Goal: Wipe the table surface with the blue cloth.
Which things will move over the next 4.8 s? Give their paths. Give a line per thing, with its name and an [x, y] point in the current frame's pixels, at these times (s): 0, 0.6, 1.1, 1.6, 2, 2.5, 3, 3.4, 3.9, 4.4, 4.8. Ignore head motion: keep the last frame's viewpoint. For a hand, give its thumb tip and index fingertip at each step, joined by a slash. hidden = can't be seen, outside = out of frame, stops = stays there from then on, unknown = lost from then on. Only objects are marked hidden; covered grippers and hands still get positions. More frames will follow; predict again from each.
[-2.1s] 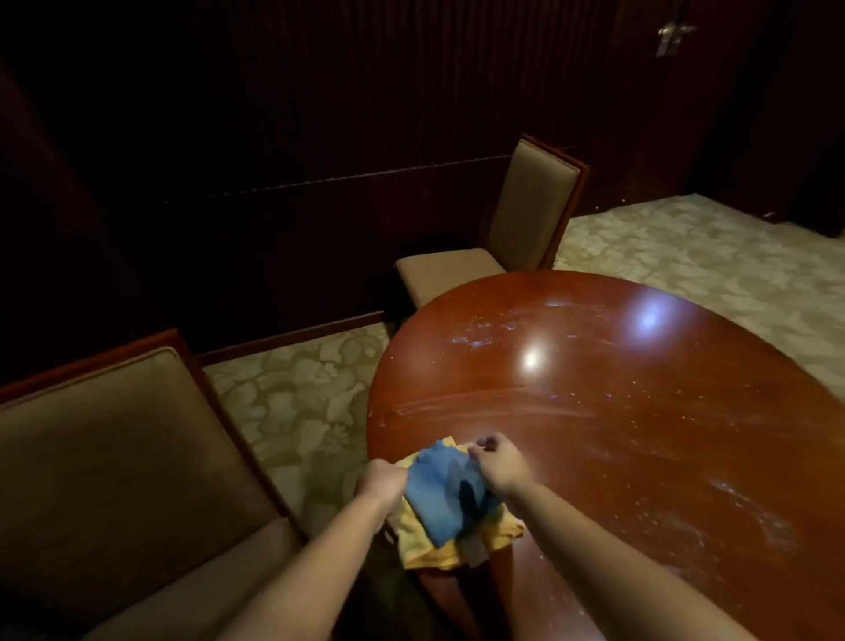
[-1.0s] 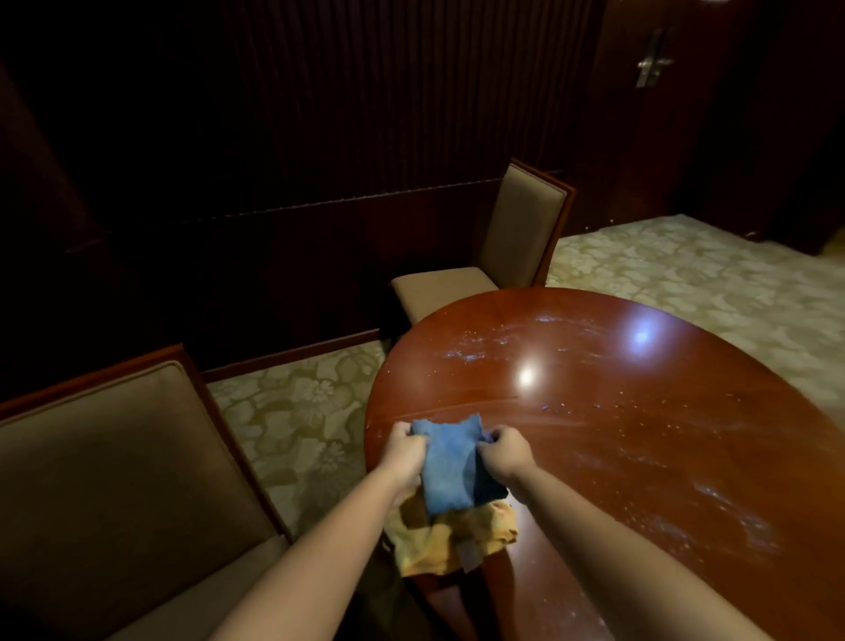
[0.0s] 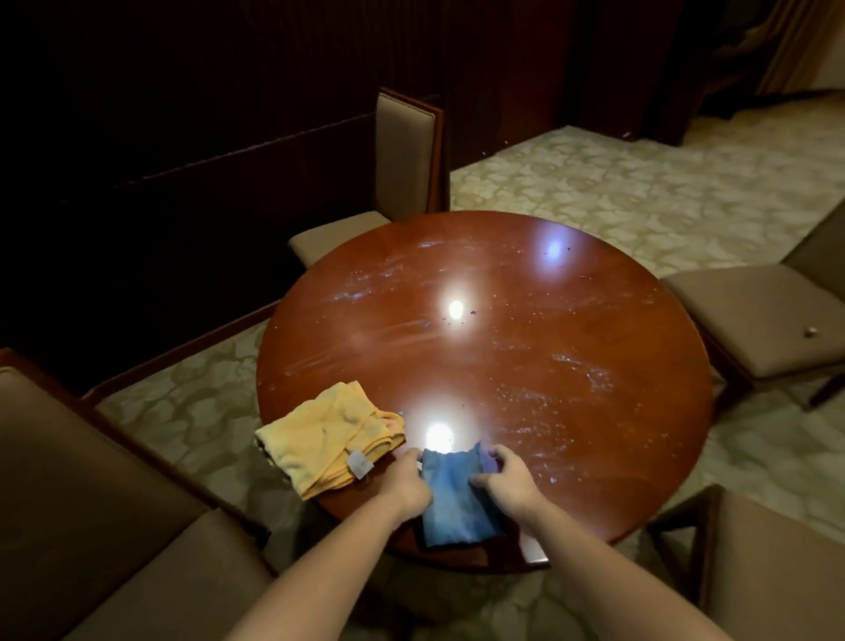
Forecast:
blue cloth: [457, 496] [454, 513] [447, 480] [440, 472] [432, 477] [433, 484] [462, 499] [489, 496] [499, 497] [504, 506] [520, 488]
left hand: [424, 492]/[432, 466] [423, 499]/[431, 473] [433, 501]/[436, 459] [424, 494]/[425, 451] [415, 495]/[419, 454] [415, 506]/[424, 464] [443, 526]/[454, 483] [474, 511]/[486, 471] [483, 521]/[495, 481] [486, 527]/[499, 483] [504, 516]/[517, 470]
right hand: [474, 485]/[476, 467] [482, 502]/[485, 463] [458, 501]/[471, 499] [452, 487]/[467, 481] [441, 496]/[457, 490] [442, 505]/[459, 481] [475, 522]/[489, 490] [505, 513]/[517, 502] [516, 516]/[528, 500] [520, 527]/[530, 521] [527, 504]/[538, 477]

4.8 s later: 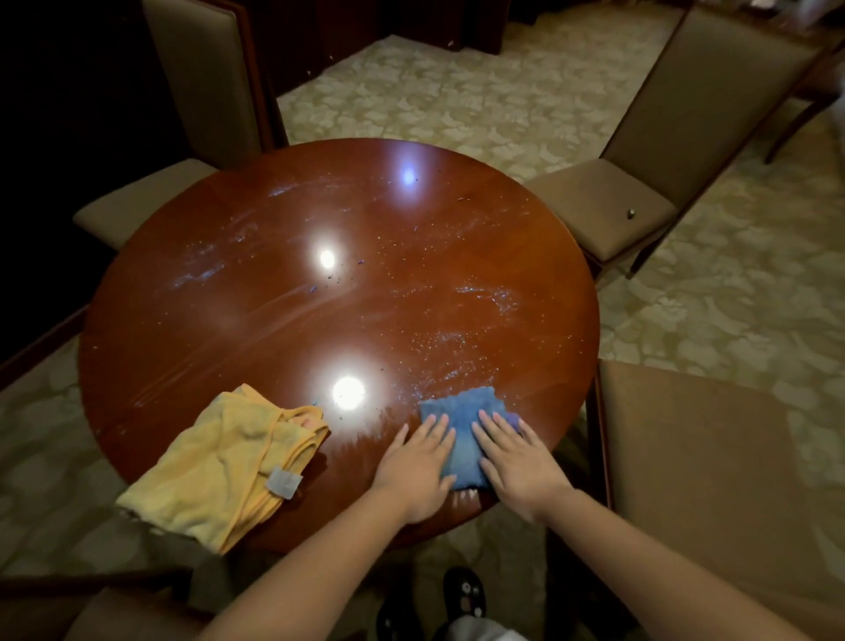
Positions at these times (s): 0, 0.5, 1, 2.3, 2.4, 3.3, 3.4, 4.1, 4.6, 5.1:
blue cloth: [465, 435] [471, 461] [469, 482] [501, 445] [498, 426] [441, 420] [438, 437] [438, 419] [452, 418] [478, 435]
left hand: [458, 469]/[456, 418] [458, 497]/[460, 444] [446, 531]/[443, 487] [491, 482]/[492, 432] [494, 461]/[489, 411] [425, 427]/[423, 393] [415, 444]/[419, 404] [423, 432]/[423, 391] [438, 440]/[439, 391] [474, 455]/[469, 413]
right hand: [479, 450]/[477, 416] [491, 481]/[493, 475] [484, 519]/[487, 487] [522, 469]/[503, 427] [511, 434]/[502, 405] [456, 428]/[442, 398] [450, 448]/[438, 422] [460, 440]/[444, 399] [473, 438]/[460, 397] [491, 460]/[490, 422]

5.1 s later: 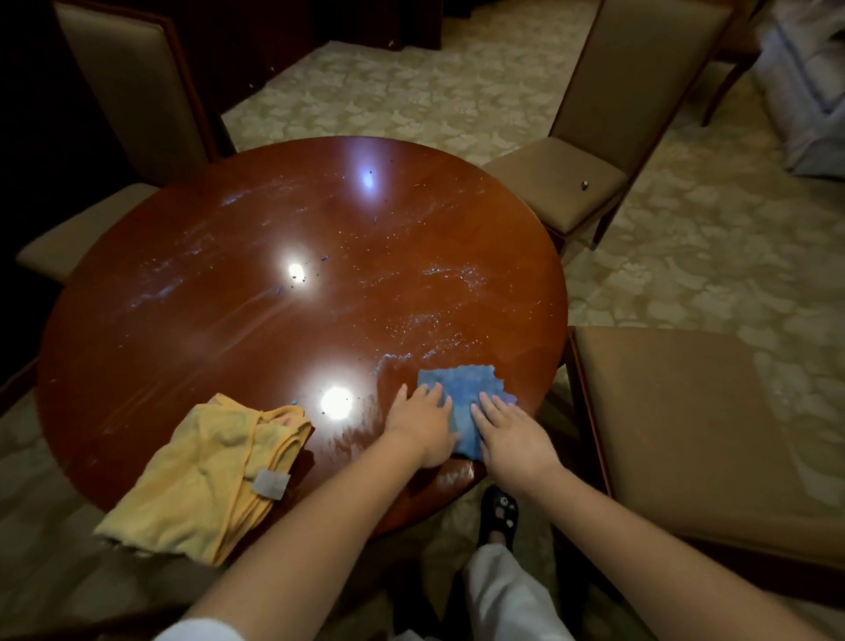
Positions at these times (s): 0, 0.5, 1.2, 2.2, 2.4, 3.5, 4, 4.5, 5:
blue cloth: [462, 407] [493, 427] [509, 400] [529, 343] [531, 346] [532, 301] [530, 292] [511, 266] [497, 266]
left hand: [460, 427]/[451, 388] [482, 451]/[486, 411] [502, 419]/[507, 388] [526, 373]/[520, 340] [527, 370]/[525, 337] [535, 313]/[525, 296] [527, 313]/[518, 293] [514, 298]/[505, 275] [514, 296]/[503, 279]
right hand: [478, 429]/[472, 394] [509, 452]/[507, 437] [524, 419]/[520, 396] [537, 358]/[532, 350] [558, 398]/[550, 373] [547, 323]/[538, 303] [560, 345]/[547, 312] [516, 278]/[508, 252] [514, 276]/[482, 252]

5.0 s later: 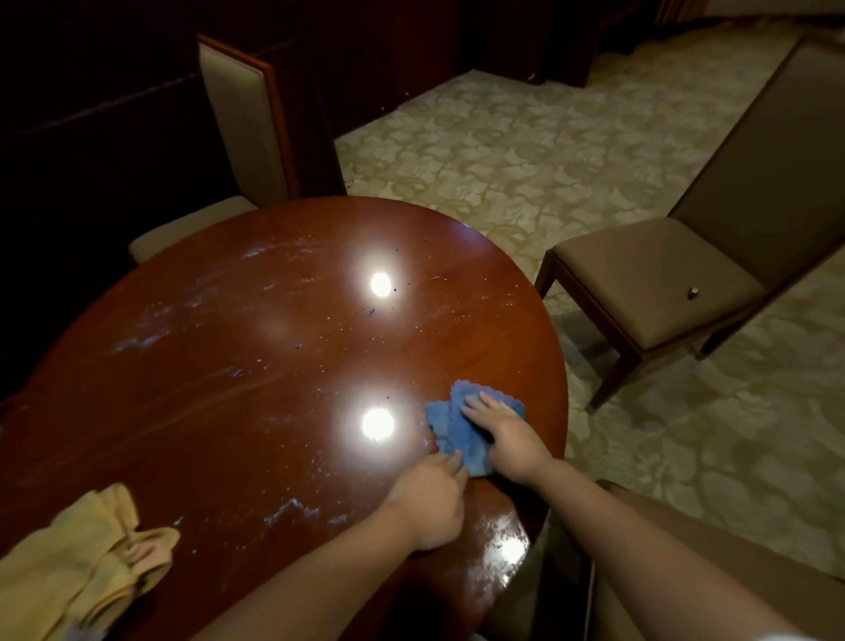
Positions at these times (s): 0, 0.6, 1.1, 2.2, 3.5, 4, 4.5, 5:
blue cloth: [470, 426] [443, 447] [436, 488] [395, 548] [366, 558] [363, 528] [350, 554] [328, 569]
left hand: [465, 485]/[470, 447] [436, 510]/[434, 466] [406, 553]/[405, 503] [352, 617]/[365, 561] [355, 575]/[352, 531] [352, 569]/[346, 507] [329, 602]/[331, 527] [304, 626]/[308, 545]
right hand: [493, 442]/[466, 394] [464, 462]/[439, 422] [430, 513]/[452, 462] [390, 584]/[408, 537] [373, 565]/[366, 528] [374, 553]/[391, 501] [351, 603]/[367, 528] outside/[339, 554]

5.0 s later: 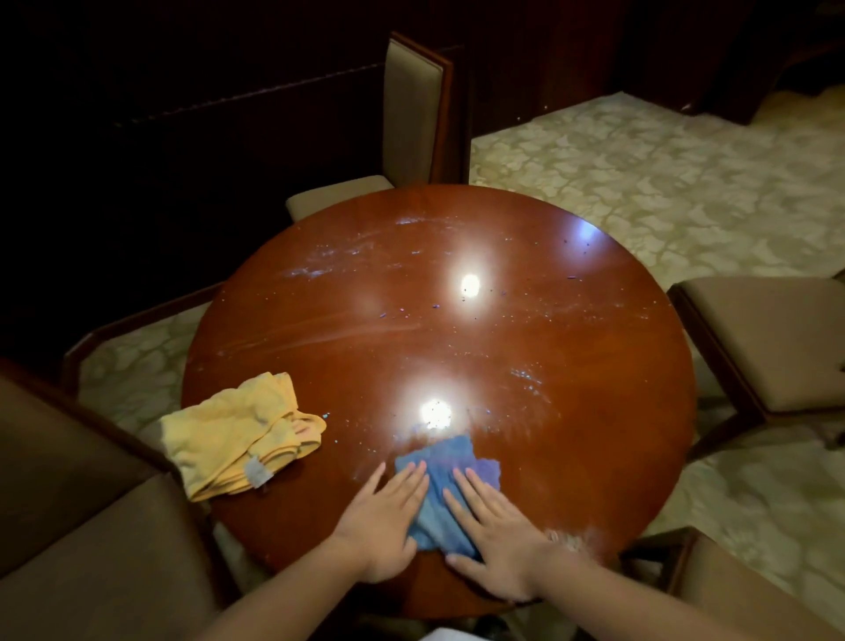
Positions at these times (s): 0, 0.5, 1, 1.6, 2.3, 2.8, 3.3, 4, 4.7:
blue cloth: [444, 490] [394, 495] [371, 488] [355, 452] [379, 477] [407, 450] [420, 455] [462, 448] [480, 480]
left hand: [422, 525]/[431, 465] [362, 531]/[383, 473] [354, 510]/[364, 458] [336, 475]/[349, 424] [359, 476]/[388, 434] [386, 473]/[410, 422] [399, 481]/[421, 432] [439, 475]/[457, 428] [448, 499]/[474, 452]
right hand: [443, 549]/[450, 485] [396, 518]/[412, 496] [377, 503]/[401, 515] [351, 473]/[356, 433] [361, 511]/[383, 464] [397, 483]/[418, 446] [405, 473]/[424, 450] [468, 464]/[468, 445] [481, 500]/[486, 484]

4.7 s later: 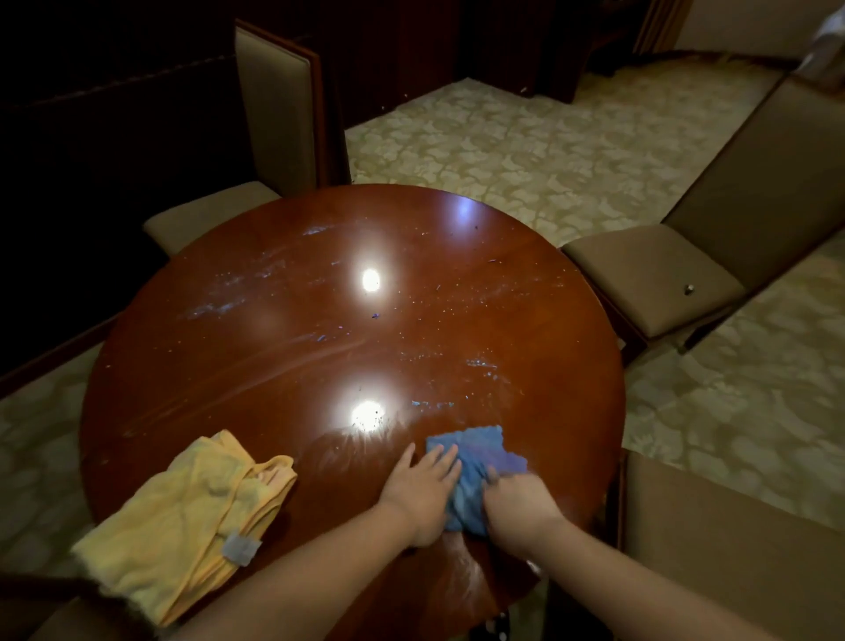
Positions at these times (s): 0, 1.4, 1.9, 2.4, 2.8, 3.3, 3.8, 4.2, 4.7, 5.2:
blue cloth: [473, 476] [436, 444] [453, 456] [484, 452] [503, 440] [513, 413] [511, 395] [503, 395] [498, 406] [511, 434]
left hand: [450, 505]/[459, 450] [413, 472]/[425, 418] [426, 488]/[439, 431] [468, 487]/[473, 431] [487, 472]/[484, 417] [507, 445]/[498, 394] [512, 427]/[493, 379] [498, 428]/[483, 379] [493, 443]/[477, 391] [510, 474]/[494, 418]
right hand: [481, 495]/[478, 477] [450, 471]/[433, 436] [465, 485]/[451, 451] [496, 477]/[485, 451] [521, 455]/[505, 442] [535, 428]/[518, 415] [526, 408]/[514, 395] [523, 415]/[501, 394] [522, 419]/[500, 401] [537, 458]/[516, 435]

